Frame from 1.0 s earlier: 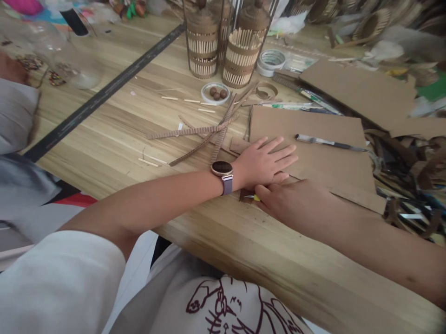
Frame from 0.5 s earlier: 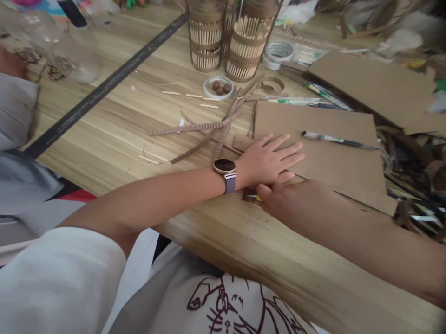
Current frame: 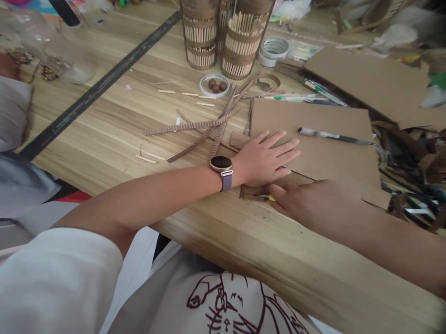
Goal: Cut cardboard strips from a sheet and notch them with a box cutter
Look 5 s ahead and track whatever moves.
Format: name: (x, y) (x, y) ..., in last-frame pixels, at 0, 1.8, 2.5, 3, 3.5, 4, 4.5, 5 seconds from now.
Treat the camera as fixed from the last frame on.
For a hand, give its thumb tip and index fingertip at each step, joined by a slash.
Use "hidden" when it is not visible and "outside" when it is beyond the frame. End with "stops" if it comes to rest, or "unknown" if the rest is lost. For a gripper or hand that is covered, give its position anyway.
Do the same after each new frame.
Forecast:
yellow and black box cutter: (271, 198) hidden (362, 239) (306, 214) (318, 220) (360, 242) (412, 262) (343, 168)
brown cardboard sheet: (314, 153) (314, 153) (307, 164) (306, 164) (306, 163) (305, 161) (305, 167) (301, 168)
wide flat cardboard strip: (328, 177) (328, 177) (316, 183) (307, 180) (306, 179) (306, 176) (309, 178) (330, 163)
left hand: (287, 171)/(297, 152) (274, 160)/(286, 146) (275, 176)/(290, 161) (280, 180)/(288, 160) (277, 181)/(287, 161) (276, 181)/(287, 160) (277, 180)/(292, 157) (275, 184)/(279, 170)

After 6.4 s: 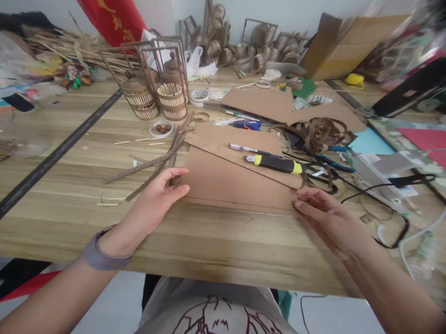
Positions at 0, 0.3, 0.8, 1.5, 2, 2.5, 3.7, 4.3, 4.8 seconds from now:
yellow and black box cutter: (275, 163) (275, 163) (275, 163) (275, 163) (275, 163) (275, 163) (355, 239) (374, 257) (350, 239)
brown cardboard sheet: (238, 172) (237, 173) (236, 175) (236, 175) (233, 184) (228, 186) (230, 184) (233, 177) (232, 178)
left hand: (189, 185)/(187, 173) (195, 198)/(195, 183) (190, 205)/(187, 179) (180, 205)/(183, 187) (163, 214)/(190, 209) (156, 230)/(188, 225) (210, 227)/(202, 236) (250, 247)/(264, 210) (247, 242)/(263, 216)
right hand: (291, 200)/(295, 194) (286, 214)/(282, 200) (286, 214)/(286, 183) (298, 208)/(292, 186) (301, 220)/(267, 211) (288, 234)/(265, 222) (345, 238)/(333, 256) (349, 245)/(362, 274) (336, 247)/(317, 234)

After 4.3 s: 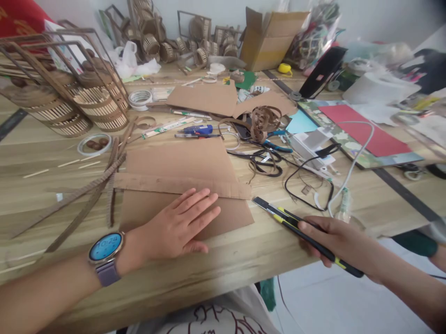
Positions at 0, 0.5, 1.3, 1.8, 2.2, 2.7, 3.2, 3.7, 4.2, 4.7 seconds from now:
yellow and black box cutter: (303, 233) (288, 220) (272, 224) (270, 226) (270, 225) (268, 221) (264, 220) (259, 225) (256, 221) (249, 227)
right hand: (291, 222)/(307, 242) (284, 227)/(272, 216) (284, 233)/(263, 213) (284, 237)/(266, 213) (283, 236)/(266, 211) (278, 232)/(266, 207) (275, 234)/(266, 208) (272, 237)/(263, 211) (267, 234)/(260, 211) (264, 240)/(254, 213)

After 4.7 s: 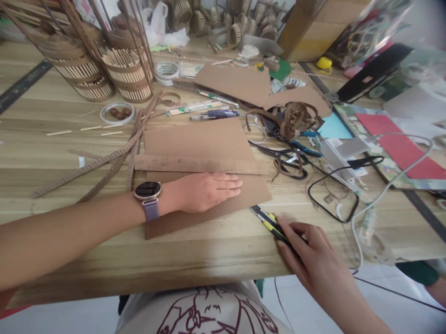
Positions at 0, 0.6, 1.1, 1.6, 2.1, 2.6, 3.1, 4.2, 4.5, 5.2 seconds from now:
yellow and black box cutter: (272, 225) (260, 226) (249, 228) (237, 234) (226, 233) (213, 238) (202, 245) (184, 249) (189, 249) (185, 250)
brown cardboard sheet: (202, 170) (201, 170) (200, 170) (203, 169) (203, 167) (205, 168) stops
left hand: (223, 198)/(239, 194) (223, 197)/(238, 193) (224, 196)/(239, 193) (224, 196)/(238, 192) (224, 196)/(239, 192) (224, 194)/(240, 190) (224, 193)/(241, 189) (226, 191)/(243, 189) (204, 198)/(221, 194) (198, 194)/(216, 192)
right hand: (278, 238)/(273, 211) (267, 241)/(263, 210) (258, 244)/(253, 214) (247, 249)/(241, 218) (237, 251)/(230, 221) (222, 254)/(215, 225) (213, 262)/(207, 230) (197, 266)/(190, 232) (199, 266)/(195, 233) (190, 268)/(188, 234)

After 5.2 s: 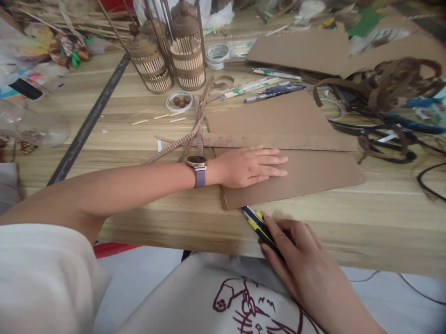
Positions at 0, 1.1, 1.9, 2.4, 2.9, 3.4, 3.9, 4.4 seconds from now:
yellow and black box cutter: (259, 227) (254, 236) (249, 232) (254, 231) (263, 229) (338, 255) (389, 117) (407, 99)
brown cardboard sheet: (277, 147) (277, 146) (279, 146) (281, 147) (296, 150) (291, 154) (281, 159) (277, 153)
left hand: (266, 176)/(284, 175) (265, 176)/(285, 175) (264, 175)/(284, 174) (266, 177)/(282, 176) (266, 180)/(280, 178) (259, 170)/(272, 163) (230, 185)/(222, 165) (230, 156)/(226, 148)
right hand: (267, 244)/(261, 214) (267, 254)/(261, 220) (264, 247)/(255, 218) (277, 235)/(258, 214) (273, 220)/(253, 210) (306, 218)/(276, 203) (334, 125)/(328, 116) (341, 132)/(323, 134)

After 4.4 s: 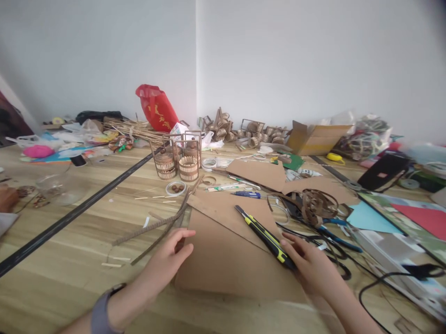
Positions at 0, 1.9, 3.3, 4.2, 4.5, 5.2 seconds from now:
brown cardboard sheet: (233, 248) (242, 224) (231, 220) stops
long thin cardboard strip: hidden hidden (246, 232) (209, 208) (207, 205) (209, 195)
right hand: (281, 238)/(276, 236) (283, 233)/(279, 224) (247, 233)/(241, 242) (235, 267)/(230, 271) (235, 268)/(229, 271) (233, 269)/(231, 278)

